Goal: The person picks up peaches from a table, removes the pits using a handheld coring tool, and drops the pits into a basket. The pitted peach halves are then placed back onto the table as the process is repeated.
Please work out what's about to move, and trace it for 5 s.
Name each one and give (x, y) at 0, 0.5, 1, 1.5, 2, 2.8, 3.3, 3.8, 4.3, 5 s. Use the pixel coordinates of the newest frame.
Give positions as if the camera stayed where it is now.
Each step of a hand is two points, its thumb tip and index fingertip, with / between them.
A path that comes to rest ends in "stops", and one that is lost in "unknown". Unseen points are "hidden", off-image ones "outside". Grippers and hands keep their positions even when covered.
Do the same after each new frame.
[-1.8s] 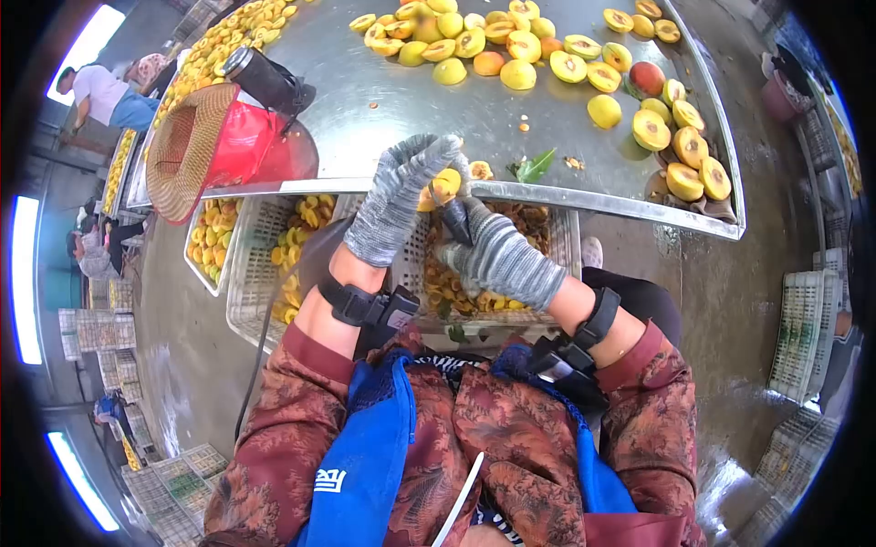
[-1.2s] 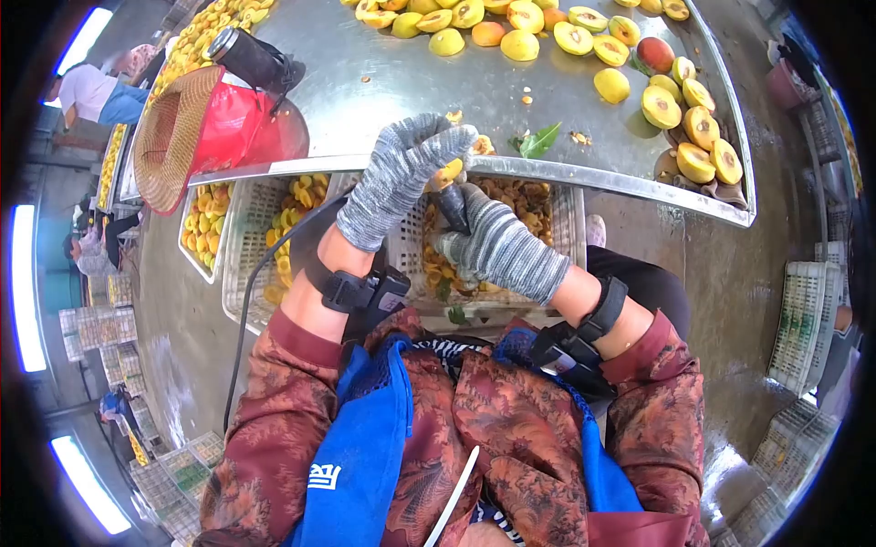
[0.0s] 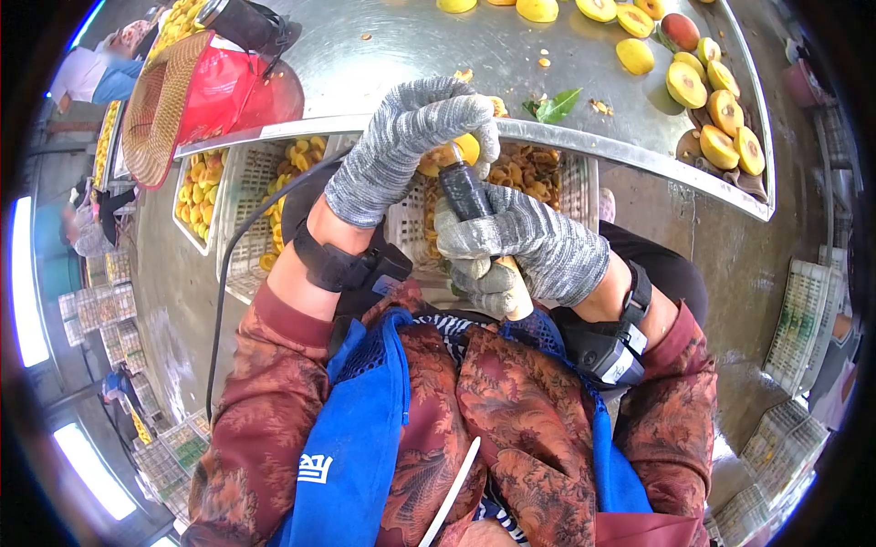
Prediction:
black-handled coring tool: (468, 200) (467, 193) (462, 192) (456, 185) (459, 169) (464, 187) (562, 138) (635, 109) outside (490, 8)
yellow peach half: (450, 152) (452, 145) (453, 135) (449, 124) (317, 101) hidden hidden hidden hidden hidden
left hand: (480, 102)/(485, 143) (470, 89)/(491, 135) (431, 70)/(481, 111) (409, 52)/(466, 81) (247, 53)/(318, 55) (233, 246)/(230, 245) outside outside outside (430, 0)/outside
right hand: (454, 233)/(459, 250) (458, 231)/(462, 252) (436, 238)/(445, 246) (435, 223)/(433, 198) (487, 180)/(483, 157) (460, 207)/(468, 181) (530, 147)/(553, 101) (586, 122)/(603, 96) outside (505, 1)/(505, 6)

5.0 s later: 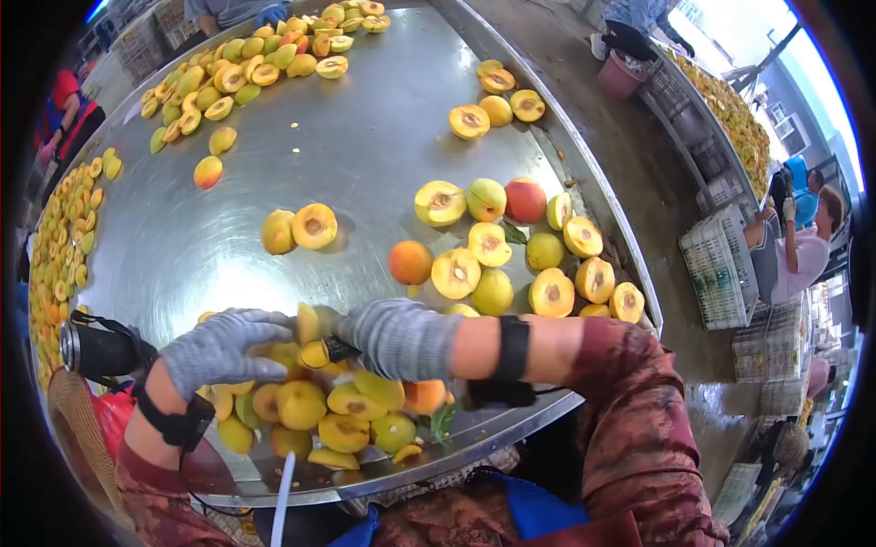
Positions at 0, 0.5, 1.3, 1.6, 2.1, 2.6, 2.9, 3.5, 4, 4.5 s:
black-handled coring tool: (338, 349) (445, 120) (426, 238) (415, 334) (508, 326) (664, 360) (748, 317) (777, 440) (781, 468) (533, 430)
red-skinned peach: (524, 200) (524, 200) (524, 200) (524, 200) (524, 200) (524, 200) (498, 215) (433, 254) (370, 293) (383, 292)
yellow peach half with pit: (469, 122) (450, 141) (414, 203) (401, 203) stops
left hand: (278, 365)/(282, 324) (326, 234)/(320, 184) (398, 308)/(404, 243) (363, 376)/(372, 308) (393, 499)/(375, 442) (548, 259)/(577, 199) (554, 261)/(578, 200) (452, 313)/(454, 267) (466, 314)/(458, 281) (480, 459)/(509, 433)
right hand: (349, 337)/(348, 328) (447, 141)/(448, 126) (430, 269)/(424, 246) (426, 361)/(419, 338) (502, 356)/(500, 331) (645, 369)/(661, 334) (741, 311)/(737, 289) (771, 444)/(772, 402) (798, 460)/(800, 427) (522, 448)/(501, 423)

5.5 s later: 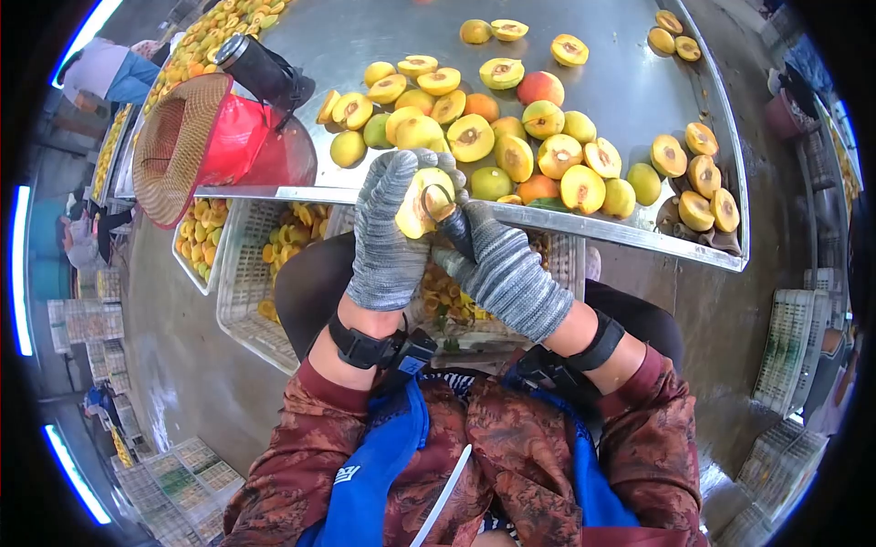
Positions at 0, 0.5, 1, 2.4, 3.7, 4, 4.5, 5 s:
black-handled coring tool: (456, 230) (453, 239) (456, 255) (467, 258) (483, 268) (465, 264) (466, 261) (470, 253)
pale yellow-green peach half: (424, 201) (448, 205) (467, 218) (473, 211) (478, 219) (446, 204) (443, 240) (388, 226)
left hand: (427, 179)/(433, 161) (428, 165)/(452, 171) (462, 175)/(477, 190) (501, 200)/(500, 200) (484, 173)/(502, 194) (422, 150)/(464, 167) (418, 187)/(461, 207) (367, 195)/(384, 190)
right hand: (436, 255)/(454, 197) (440, 262)/(457, 198) (441, 286)/(456, 228) (444, 286)/(448, 235) (471, 302)/(461, 302) (466, 273)/(471, 242) (471, 272)/(471, 245) (495, 259)/(490, 242)

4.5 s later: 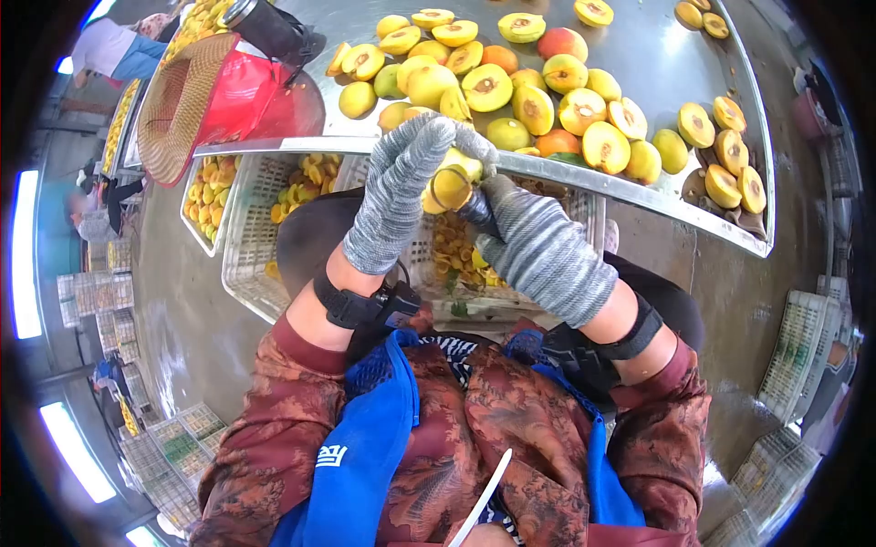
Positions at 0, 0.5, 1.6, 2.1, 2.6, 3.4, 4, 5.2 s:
black-handled coring tool: (478, 211) (482, 204) (498, 181) (478, 181) (479, 189) (473, 206) (468, 214) (473, 218)
pale yellow-green peach half: (450, 179) (390, 165) hidden hidden hidden hidden hidden hidden
yellow peach half: (396, 118) hidden (375, 94) (450, 138) (471, 146) (481, 156) (487, 157) (478, 168)
left hand: (422, 116)/(472, 145) (367, 129)/(389, 128) (357, 85)/(377, 69) (404, 99)/(457, 94) (429, 115)/(473, 102) (458, 123)/(484, 116) (485, 132)/(498, 135) (482, 156)/(504, 144)
right hand: (482, 223)/(483, 193) (510, 212)/(505, 193) (469, 205)/(487, 176) (462, 209)/(482, 165) (468, 217)/(493, 147) (459, 227)/(485, 148) (447, 243)/(467, 176) (451, 251)/(451, 255)

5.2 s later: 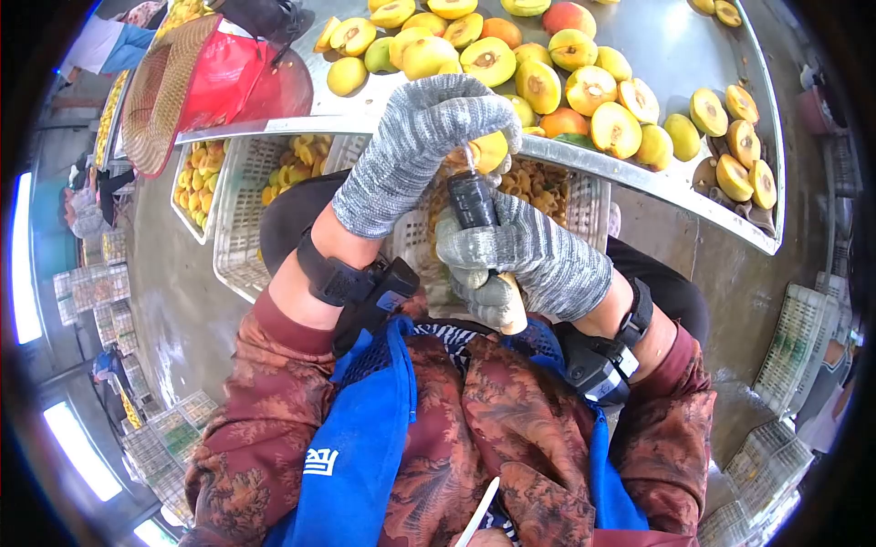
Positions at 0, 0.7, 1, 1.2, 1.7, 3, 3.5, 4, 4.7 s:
black-handled coring tool: (474, 208) (473, 209) (471, 215) (464, 206) (467, 223) (443, 224) (464, 224) (495, 221) (512, 150)
yellow peach half: (479, 150) (481, 150) (467, 152) (463, 147) (475, 156) (443, 152) (437, 172) (216, 202) hidden
left hand: (484, 137)/(510, 124) (485, 142)/(513, 122) (456, 96)/(491, 123) (455, 123)/(475, 111) (471, 147)/(490, 116) (419, 86)/(482, 119) (336, 87)/(465, 98) (187, 177)/(206, 160) (423, 101)/(420, 77)
right hand: (449, 246)/(449, 249) (461, 251)/(464, 268) (450, 261)/(445, 246) (441, 240)/(446, 196) (432, 266)/(418, 236) (414, 261)/(418, 223) (469, 241)/(471, 208) (511, 228)/(512, 212) (480, 178)/(509, 152)

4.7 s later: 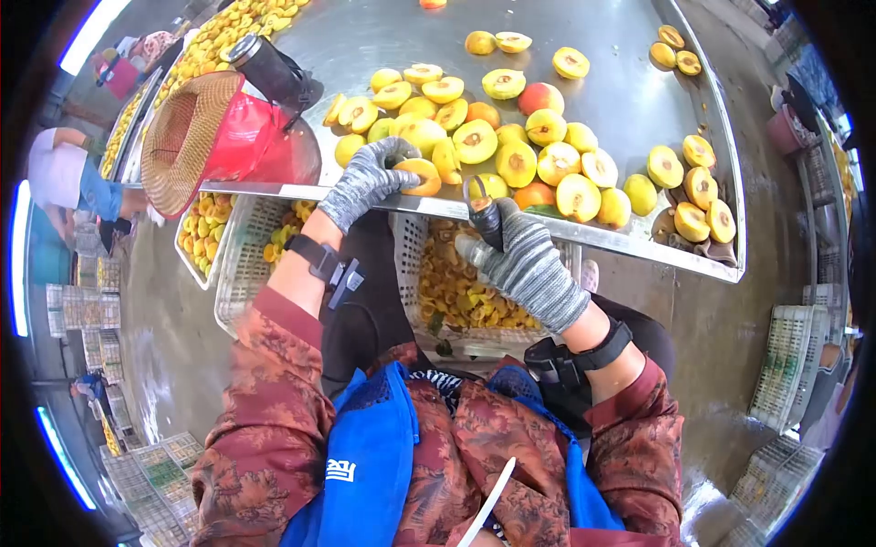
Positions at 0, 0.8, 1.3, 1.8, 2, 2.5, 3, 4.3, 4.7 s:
black-handled coring tool: (487, 223) (465, 232) (455, 243) (454, 253) (450, 256) (451, 269) (456, 269) (461, 294) (467, 284)
orange-yellow peach half: (418, 176) (431, 199) (449, 216) (458, 223) (454, 225) (451, 232) (451, 230) (475, 257) (418, 210)
left hand: (418, 180)/(415, 159) (391, 157)/(438, 152) (418, 182)/(449, 174) (433, 197)/(452, 186) (429, 197)/(447, 187) (438, 197)/(462, 205) (458, 206)/(472, 210) (491, 225)/(498, 242) (408, 180)/(445, 182)
right hand: (462, 245)/(485, 224) (442, 252)/(463, 228) (444, 268)/(462, 219) (442, 270)/(458, 204) (437, 276)/(447, 223) (435, 295)/(453, 246) (434, 299)/(435, 260) (452, 322)/(447, 326) (445, 319)/(453, 284)

